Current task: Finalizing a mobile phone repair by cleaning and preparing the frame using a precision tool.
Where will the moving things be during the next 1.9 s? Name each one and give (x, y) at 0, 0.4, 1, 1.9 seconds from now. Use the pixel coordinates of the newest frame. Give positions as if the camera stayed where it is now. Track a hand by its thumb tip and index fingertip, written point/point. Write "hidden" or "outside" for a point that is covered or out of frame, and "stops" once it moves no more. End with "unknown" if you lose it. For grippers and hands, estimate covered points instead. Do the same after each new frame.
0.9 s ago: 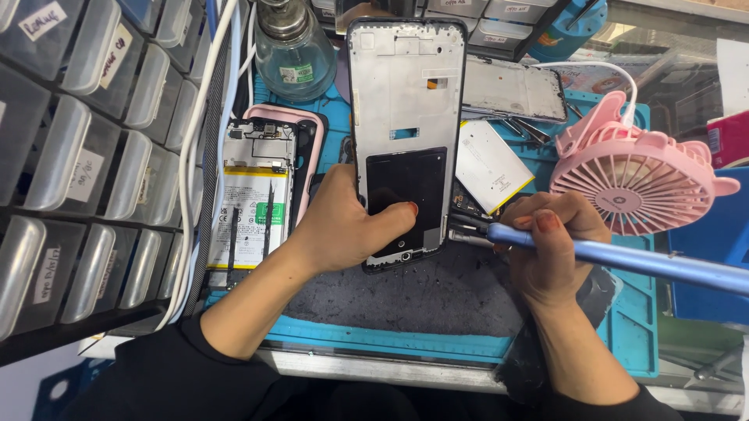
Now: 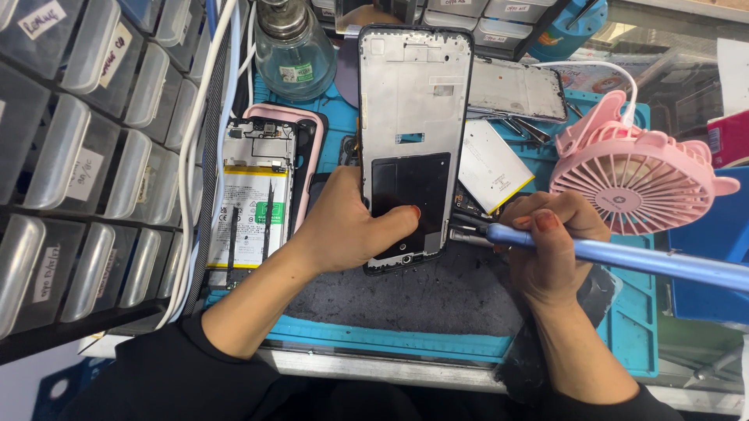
left hand: (414, 205)/(423, 200) (417, 206)/(422, 201) (417, 207)/(426, 199) (409, 203)/(386, 212)

